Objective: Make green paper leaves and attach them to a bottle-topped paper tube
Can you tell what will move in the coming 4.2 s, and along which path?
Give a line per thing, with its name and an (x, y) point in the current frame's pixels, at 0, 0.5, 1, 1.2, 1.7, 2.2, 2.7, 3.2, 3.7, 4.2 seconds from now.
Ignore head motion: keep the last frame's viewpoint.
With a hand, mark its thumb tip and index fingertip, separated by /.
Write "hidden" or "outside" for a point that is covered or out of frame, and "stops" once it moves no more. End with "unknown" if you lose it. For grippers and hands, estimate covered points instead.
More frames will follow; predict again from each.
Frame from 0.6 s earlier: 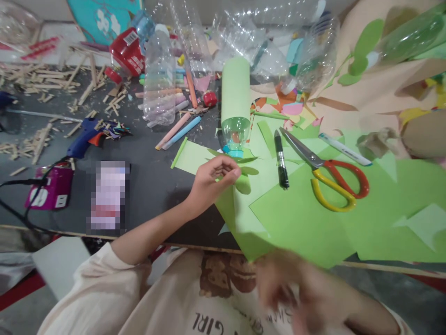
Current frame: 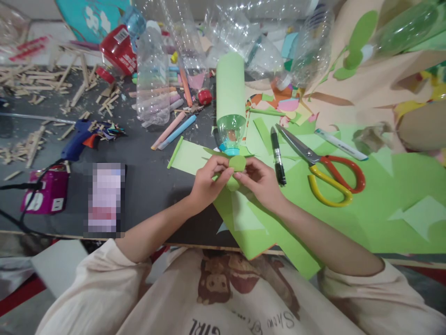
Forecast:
right hand: (231, 175)/(236, 172) (234, 173)/(237, 172) (233, 173)/(235, 177) (234, 175)/(239, 179) (237, 176)/(239, 181) (239, 170)/(245, 177) (240, 170)/(245, 179) (244, 165)/(243, 179) (236, 172)/(244, 179) (234, 174)/(246, 180)

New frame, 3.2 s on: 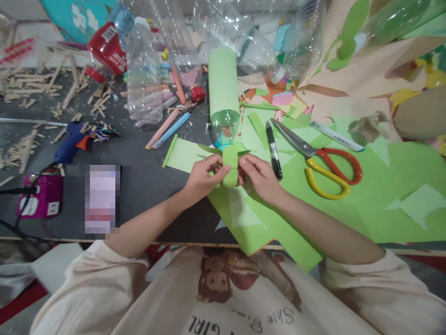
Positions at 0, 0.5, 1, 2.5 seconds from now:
left hand: (232, 167)/(221, 174) (235, 166)/(221, 175) (232, 167)/(220, 176) (235, 171)/(228, 166)
right hand: (238, 161)/(239, 176) (231, 168)/(240, 176) (228, 171)/(242, 177) (228, 173)/(236, 171)

